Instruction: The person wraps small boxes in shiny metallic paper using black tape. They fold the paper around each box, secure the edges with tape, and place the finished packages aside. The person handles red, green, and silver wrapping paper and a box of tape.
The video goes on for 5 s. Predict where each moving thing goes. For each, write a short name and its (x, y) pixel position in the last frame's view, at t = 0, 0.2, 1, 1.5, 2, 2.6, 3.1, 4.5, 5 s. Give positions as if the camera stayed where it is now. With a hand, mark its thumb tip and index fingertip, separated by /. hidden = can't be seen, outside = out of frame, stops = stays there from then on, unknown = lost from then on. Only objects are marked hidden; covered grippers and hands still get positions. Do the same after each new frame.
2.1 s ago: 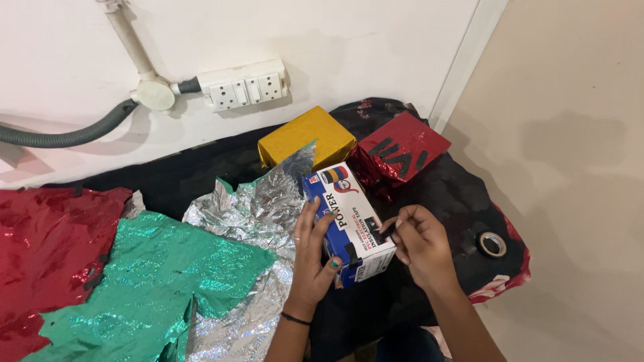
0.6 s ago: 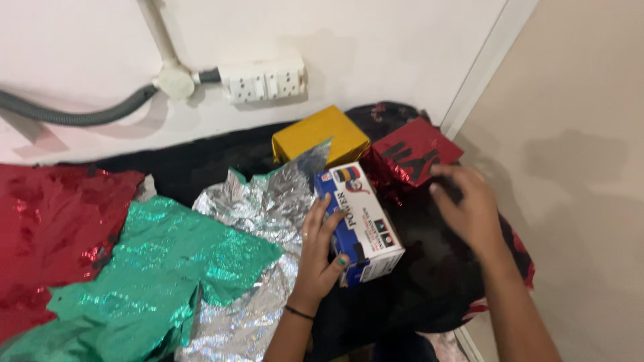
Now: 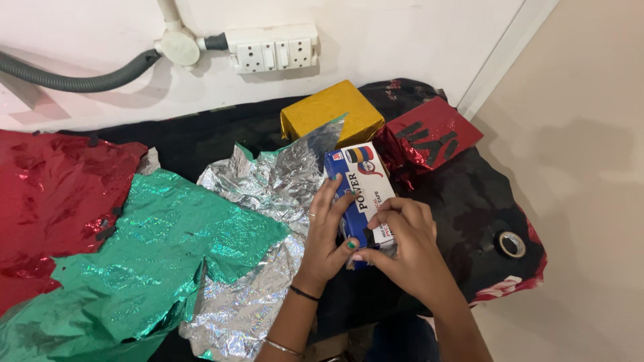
black tape strip: (369, 237) (369, 237) (369, 237) (369, 237) (369, 237) (369, 237) (370, 237) (369, 258) (374, 260)
left hand: (358, 238)/(353, 195) (359, 239)/(354, 196) (359, 243)/(357, 196) (359, 240)/(355, 195) (357, 240)/(355, 195) (357, 241)/(353, 194) (356, 241)/(355, 193) (355, 242)/(356, 195) (364, 267)/(355, 196)
right hand: (357, 260)/(373, 227) (360, 258)/(380, 234) (375, 227)/(378, 223) (386, 236)/(376, 226) (388, 244)/(376, 237) (371, 231)/(374, 224) (372, 237)/(371, 227) (379, 280)/(380, 277) (390, 267)/(390, 261)

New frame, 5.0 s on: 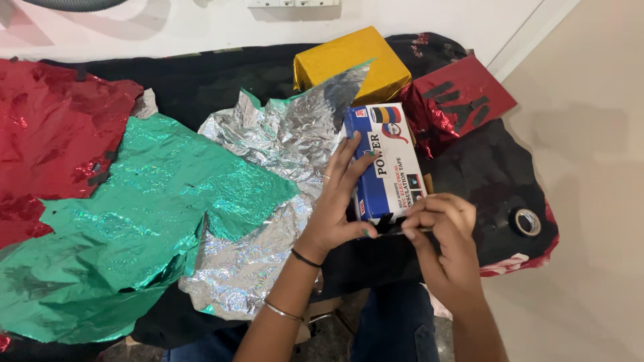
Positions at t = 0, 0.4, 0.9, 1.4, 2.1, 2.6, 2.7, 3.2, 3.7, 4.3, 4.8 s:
blue and white tape carton: (386, 166) (391, 163) (391, 165) (397, 168) (403, 167) (381, 183) (382, 182) (380, 237) (340, 277) (264, 224) (296, 219)
large green foil sheet: (148, 216) (148, 216) (148, 216) (148, 216) (148, 216) (148, 216) (148, 216) (56, 255) outside outside (28, 268)
black tape strip: (390, 224) (398, 232) (381, 274) (517, 128) (498, 110) stops
left hand: (381, 230)/(375, 155) (388, 225)/(376, 157) (383, 217)/(374, 156) (376, 213)/(366, 155) (381, 214)/(370, 155) (331, 245)/(305, 183) (270, 227)/(244, 184) (122, 260)/(122, 236) (105, 253)/(87, 227) (77, 242)/(54, 224) (160, 324)/(134, 294)
right hand: (407, 231)/(408, 226) (408, 242)/(410, 238) (399, 293)/(398, 288) (522, 131)/(528, 124) (488, 151)/(535, 125) (364, 212)/(404, 175) (367, 210)/(408, 176) (416, 252)/(435, 216) (373, 272)/(410, 225) (301, 243)/(325, 202) (341, 236)/(376, 177)

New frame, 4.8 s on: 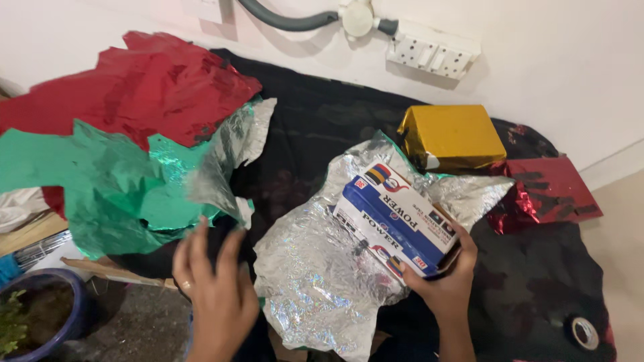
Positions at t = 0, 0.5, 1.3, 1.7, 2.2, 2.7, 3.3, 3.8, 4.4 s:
blue and white tape carton: (396, 223) (384, 221) (381, 206) stops
small green and silver foil sheet: (332, 256) (355, 271) (387, 266) (398, 267) (404, 237) (403, 231) (408, 227) (410, 225) (447, 222)
left hand: (240, 270)/(237, 237) (302, 329)/(317, 317) (325, 315)/(343, 298) (324, 287)/(341, 248) (326, 227)/(324, 221) (332, 219)/(325, 219) (329, 215)/(320, 200) (393, 273)/(391, 227) (389, 266)/(387, 226)
right hand: (403, 264)/(453, 224) (393, 267)/(437, 227) outside/(456, 285) (435, 307)/(442, 302) (460, 274)/(463, 268) (459, 264)/(459, 255) (407, 268)/(403, 245) (404, 270)/(404, 247) (549, 266)/(555, 261)

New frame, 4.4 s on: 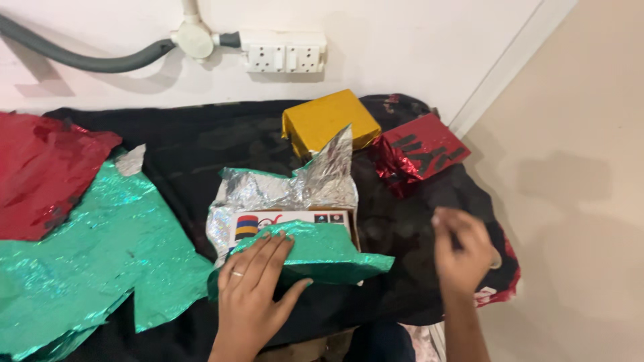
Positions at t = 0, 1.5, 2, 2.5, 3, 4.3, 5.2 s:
small green and silver foil sheet: (299, 241) (298, 244) (301, 247) (280, 238) (281, 239) (297, 234) (298, 252)
black tape strip: (456, 154) (484, 146) (342, 202) (284, 222) (285, 223) (288, 229) (288, 229)
left hand: (305, 279)/(287, 242) (305, 279)/(287, 242) (310, 287)/(289, 237) (309, 285)/(286, 236) (310, 284)/(292, 238) (311, 283)/(292, 237) (240, 224)/(243, 213)
right hand: (440, 220)/(443, 214) (495, 150)/(495, 150) (371, 194)/(367, 187) (303, 234)/(295, 226) (315, 238)/(309, 212) (295, 173)/(288, 152) (355, 232)/(338, 223)

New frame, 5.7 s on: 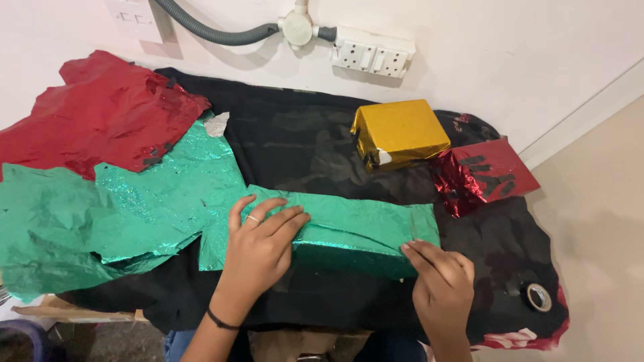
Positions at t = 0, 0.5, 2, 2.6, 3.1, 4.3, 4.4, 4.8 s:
small green and silver foil sheet: (347, 233) (330, 230) (356, 233) (356, 231) (354, 231) (350, 230) (351, 231) (353, 236)
black tape strip: (507, 188) (507, 188) (507, 188) (508, 187) (531, 184) (351, 242) stops
left hand: (289, 231)/(305, 215) (315, 246)/(298, 221) (349, 264)/(349, 235) (350, 263)/(348, 235) (349, 262)/(347, 233) (351, 266)/(346, 231) (351, 267)/(345, 232) (347, 272)/(346, 232)
right hand: (422, 262)/(406, 245) (402, 266)/(410, 254) (502, 205)/(509, 193) (509, 202)/(508, 198) (545, 190)/(541, 189) (365, 260)/(364, 254) (362, 272)/(364, 264) (356, 301)/(352, 289)

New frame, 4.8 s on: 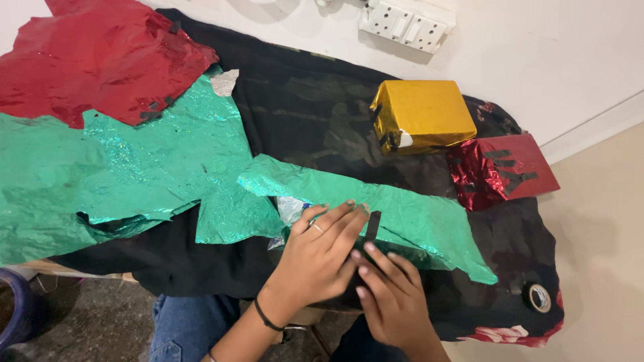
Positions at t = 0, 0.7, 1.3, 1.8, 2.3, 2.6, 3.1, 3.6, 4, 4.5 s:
black tape strip: (508, 175) (508, 175) (508, 175) (508, 175) (508, 175) (508, 175) (509, 164) (513, 166) (528, 161) (472, 227)
left hand: (358, 253)/(362, 212) (351, 301)/(353, 251) (294, 333)/(294, 316) (351, 284)/(353, 243) (384, 255)/(371, 204) (377, 256)/(368, 205) (378, 254)/(371, 206) (377, 253)/(371, 207) (376, 255)/(370, 205) (343, 271)/(325, 222)
right hand: (364, 284)/(362, 271) (365, 267)/(417, 221) (361, 241)/(367, 199) (436, 270)/(447, 255) (543, 219)/(548, 211) (502, 174)/(509, 171) (505, 165)/(511, 167) (513, 165)/(510, 168) (537, 164)/(529, 165) (485, 222)/(495, 205)

